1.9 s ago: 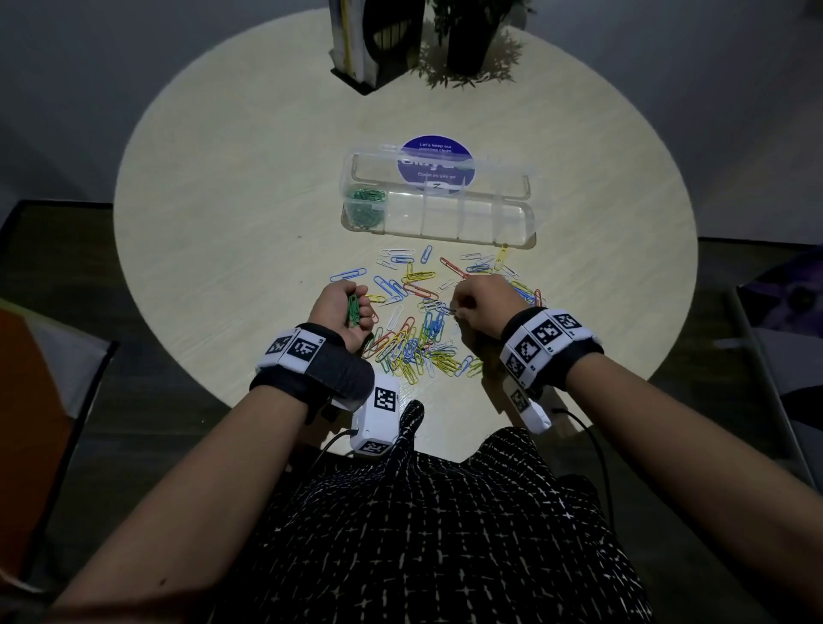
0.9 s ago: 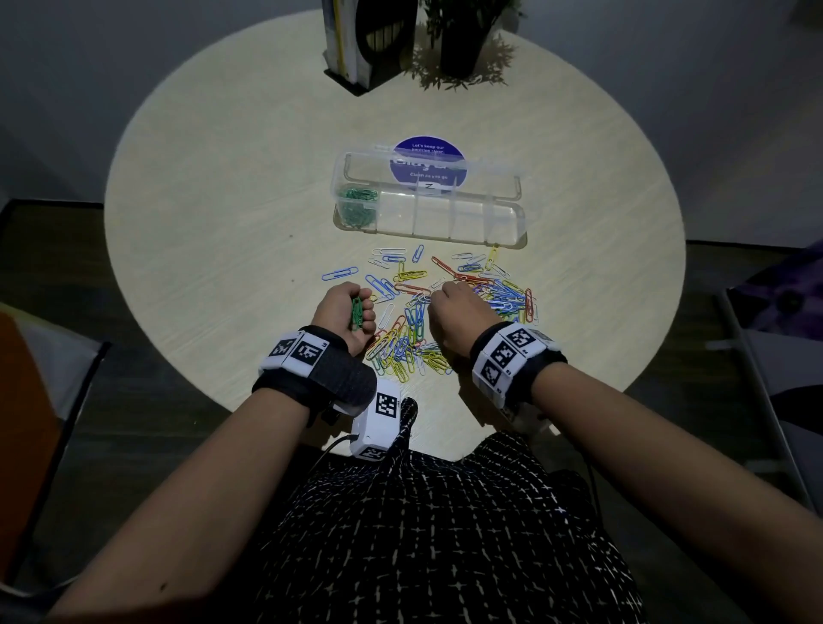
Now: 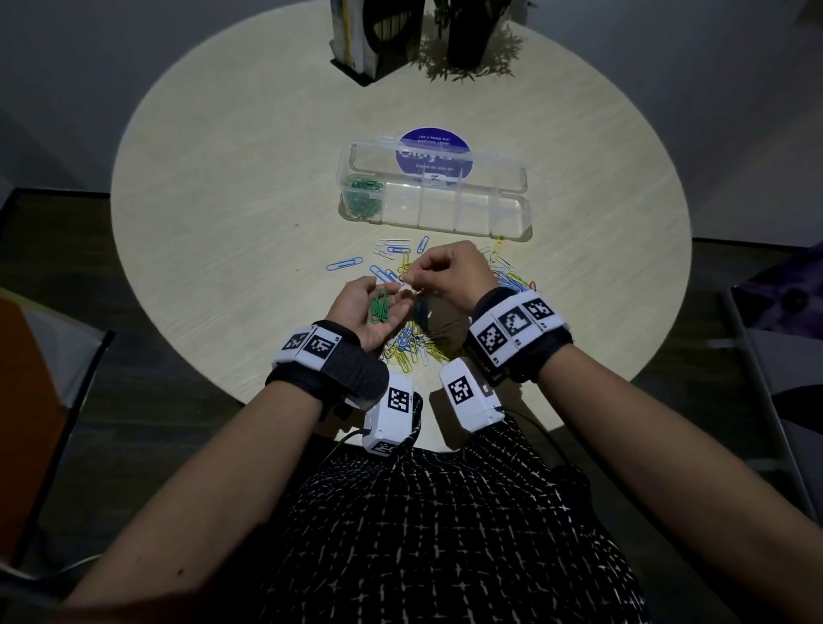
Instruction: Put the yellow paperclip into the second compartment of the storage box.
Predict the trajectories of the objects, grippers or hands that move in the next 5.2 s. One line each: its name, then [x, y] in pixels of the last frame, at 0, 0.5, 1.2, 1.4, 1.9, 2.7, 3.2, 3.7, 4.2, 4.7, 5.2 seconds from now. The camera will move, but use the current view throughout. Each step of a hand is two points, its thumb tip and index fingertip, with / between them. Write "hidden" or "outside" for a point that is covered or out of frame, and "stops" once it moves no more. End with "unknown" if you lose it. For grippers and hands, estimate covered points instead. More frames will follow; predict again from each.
bunch of green paperclips: [379, 306] [363, 308] [355, 313] [358, 310] [367, 303] [395, 302] [411, 301] [406, 300] [403, 300] [394, 317] [389, 316]
left hand: [373, 280]/[395, 286] [366, 287]/[371, 292] [353, 290]/[362, 291] [358, 289]/[367, 290] [365, 280]/[379, 284] [427, 274]/[424, 289] [418, 272]/[421, 280] [413, 272]/[416, 280] [409, 274]/[413, 282] [398, 287]/[401, 298] [395, 289]/[398, 297]
right hand: [405, 277]/[405, 277] [420, 317]/[432, 311] [456, 286]/[449, 285] [437, 293]/[439, 294] [440, 281]/[438, 287] [512, 316]/[509, 325] [512, 307]/[504, 300] [489, 301]/[484, 303] [507, 292]/[497, 285] [467, 335]/[482, 324] [479, 321]/[493, 328]

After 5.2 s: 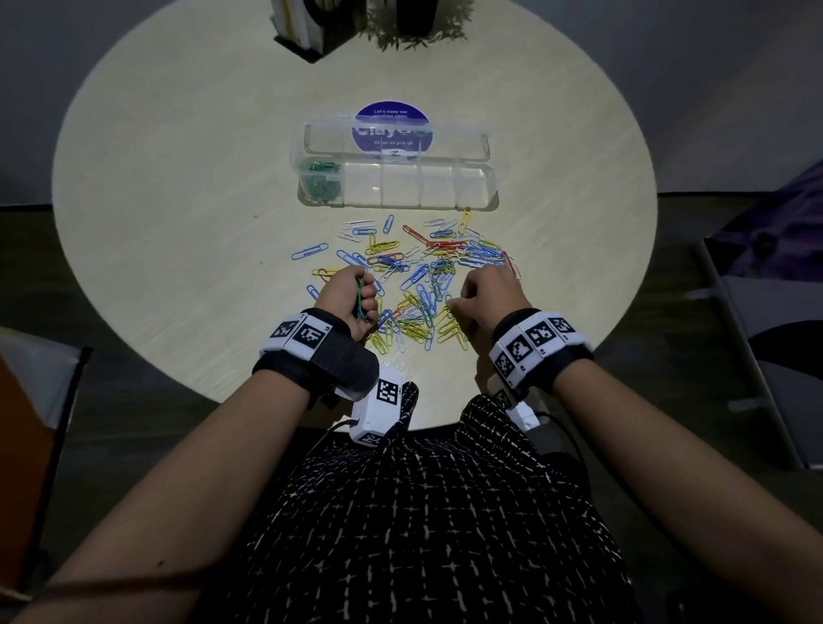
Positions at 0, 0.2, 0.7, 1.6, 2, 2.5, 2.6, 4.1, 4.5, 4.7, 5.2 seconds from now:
bunch of green paperclips: [359, 300] [364, 294] [366, 297] [365, 297] [360, 299] [348, 308] [347, 309] [337, 322] [329, 313] [335, 314] [296, 341]
left hand: [363, 271]/[365, 279] [369, 264]/[372, 275] [369, 266]/[372, 277] [367, 275]/[383, 275] [361, 278]/[372, 278] [347, 285]/[358, 284] [345, 285]/[356, 285] [337, 297]/[348, 296] [322, 287]/[337, 289] [326, 286]/[341, 284] [284, 297]/[284, 312]
right hand: [451, 295]/[466, 301] [453, 287]/[464, 297] [442, 290]/[447, 291] [433, 279]/[426, 280] [426, 288]/[413, 279] [432, 297]/[425, 293] [431, 304]/[431, 297] [401, 303]/[405, 296] [380, 279]/[378, 281] [332, 279]/[333, 275] [362, 311]/[362, 314]

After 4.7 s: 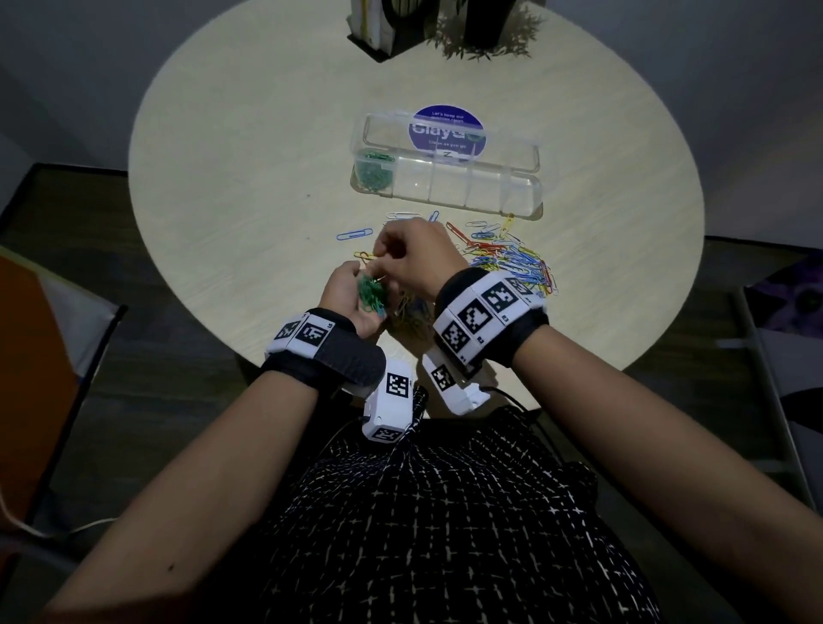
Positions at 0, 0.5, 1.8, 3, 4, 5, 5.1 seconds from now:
bunch of green paperclips: [372, 295] [332, 315] [304, 305] [347, 279] [364, 256] [373, 187] [374, 181]
left hand: [367, 268]/[383, 266] [326, 272]/[326, 284] [295, 280]/[311, 282] [308, 242]/[322, 260] [357, 224]/[370, 229] [399, 112]/[388, 133] [401, 115]/[392, 133]
right hand: [377, 259]/[378, 255] [399, 295]/[397, 299] [361, 303]/[360, 300] [368, 281]/[361, 290] [376, 236]/[394, 242] [441, 260]/[441, 267] [441, 256]/[440, 261]

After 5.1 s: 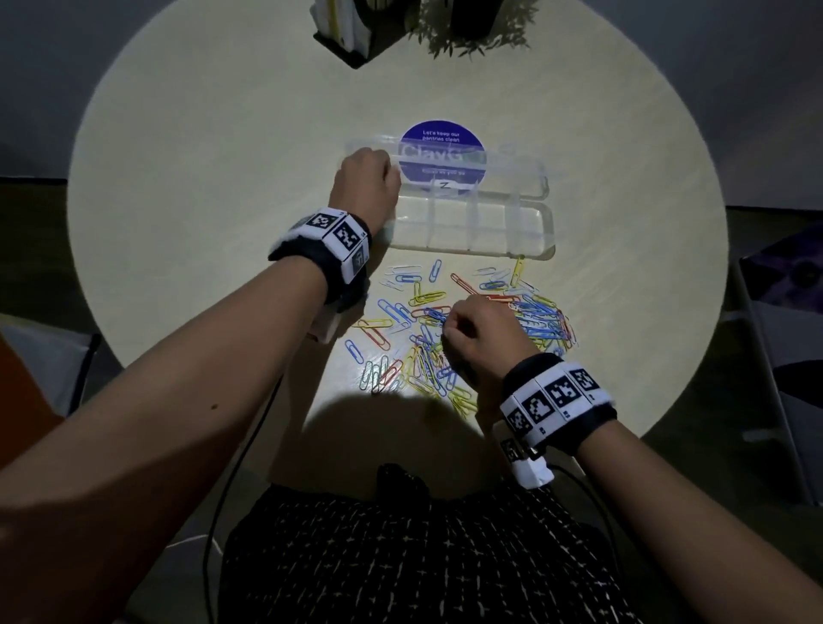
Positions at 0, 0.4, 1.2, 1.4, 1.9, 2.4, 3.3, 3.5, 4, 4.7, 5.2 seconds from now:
bunch of green paperclips: [365, 237] [365, 204] stops
small bunch of green paperclips: hidden hidden hidden hidden hidden [357, 363] hidden hidden [428, 360] [436, 334] [422, 324]
left hand: [390, 158]/[380, 174] [370, 239]/[364, 252] [355, 362]/[360, 370] [345, 365]/[355, 354] [285, 335]/[292, 351] [341, 330]/[367, 337] [418, 325]/[412, 352] [410, 330]/[408, 354] [425, 324]/[452, 334] [447, 316]/[446, 331] [432, 306]/[432, 319]
right hand: [450, 324]/[449, 326] [403, 352]/[399, 353] [385, 363]/[377, 353] [394, 359]/[391, 350] [371, 369]/[363, 366] [382, 355]/[374, 345] [511, 382]/[505, 372] [512, 374]/[511, 370] [449, 344]/[449, 342] [567, 340]/[555, 327] [556, 348]/[544, 346]

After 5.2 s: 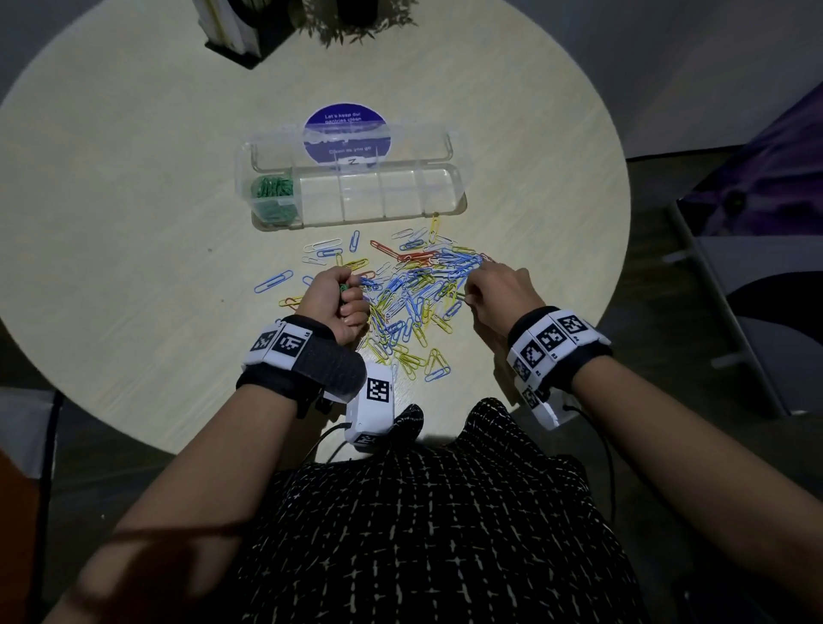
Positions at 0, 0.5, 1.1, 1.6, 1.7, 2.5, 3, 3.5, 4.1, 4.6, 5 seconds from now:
bunch of yellow paperclips: hidden hidden hidden hidden hidden hidden hidden [334, 256] [329, 258] [335, 309] [343, 310]
left hand: [353, 273]/[350, 282] [336, 274]/[356, 275] [348, 263]/[346, 275] [359, 257]/[364, 278] [328, 248]/[360, 267] [256, 110]/[256, 129] [249, 135]/[258, 154] [301, 293]/[296, 289] [308, 237]/[338, 242] [307, 238]/[317, 272] [312, 237]/[327, 272]
right hand: [480, 292]/[471, 293] [380, 272]/[369, 273] [365, 266]/[358, 264] [404, 254]/[386, 252] [380, 256]/[365, 250] [376, 274]/[375, 276] [353, 262]/[351, 257] [351, 260]/[347, 259] [341, 251]/[339, 248] [428, 224]/[443, 233] [434, 230]/[427, 235]

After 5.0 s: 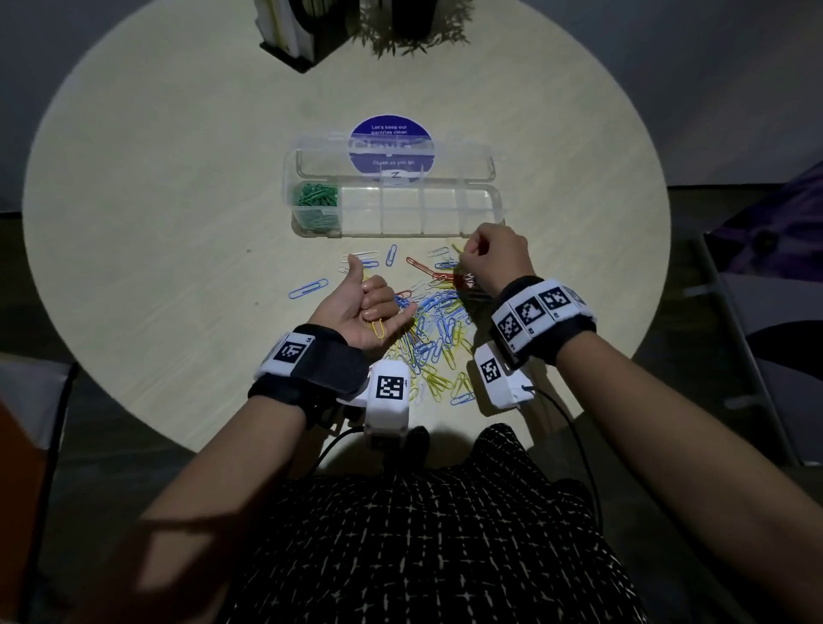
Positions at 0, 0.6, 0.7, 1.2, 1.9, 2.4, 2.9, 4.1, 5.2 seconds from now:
bunch of yellow paperclips: [378, 327] [371, 306] [362, 303] [347, 307] [385, 328] [384, 322] [337, 296] [325, 326] [314, 365]
yellow paperclip: [459, 251] [371, 285] [362, 285] hidden hidden hidden hidden hidden hidden
left hand: [353, 250]/[369, 289] [375, 276]/[377, 280] [369, 276]/[373, 277] [340, 280]/[355, 279] [402, 289]/[403, 295] [399, 288]/[405, 290] [342, 261]/[354, 263] [306, 293]/[322, 297] [307, 332]/[325, 335]
right hand: [473, 253]/[466, 258] [453, 270]/[446, 271] [457, 290]/[450, 293] [437, 312]/[439, 317] [421, 277]/[426, 293] [430, 281]/[438, 303] [453, 309]/[453, 310] [401, 318]/[399, 319] [387, 365]/[387, 356]

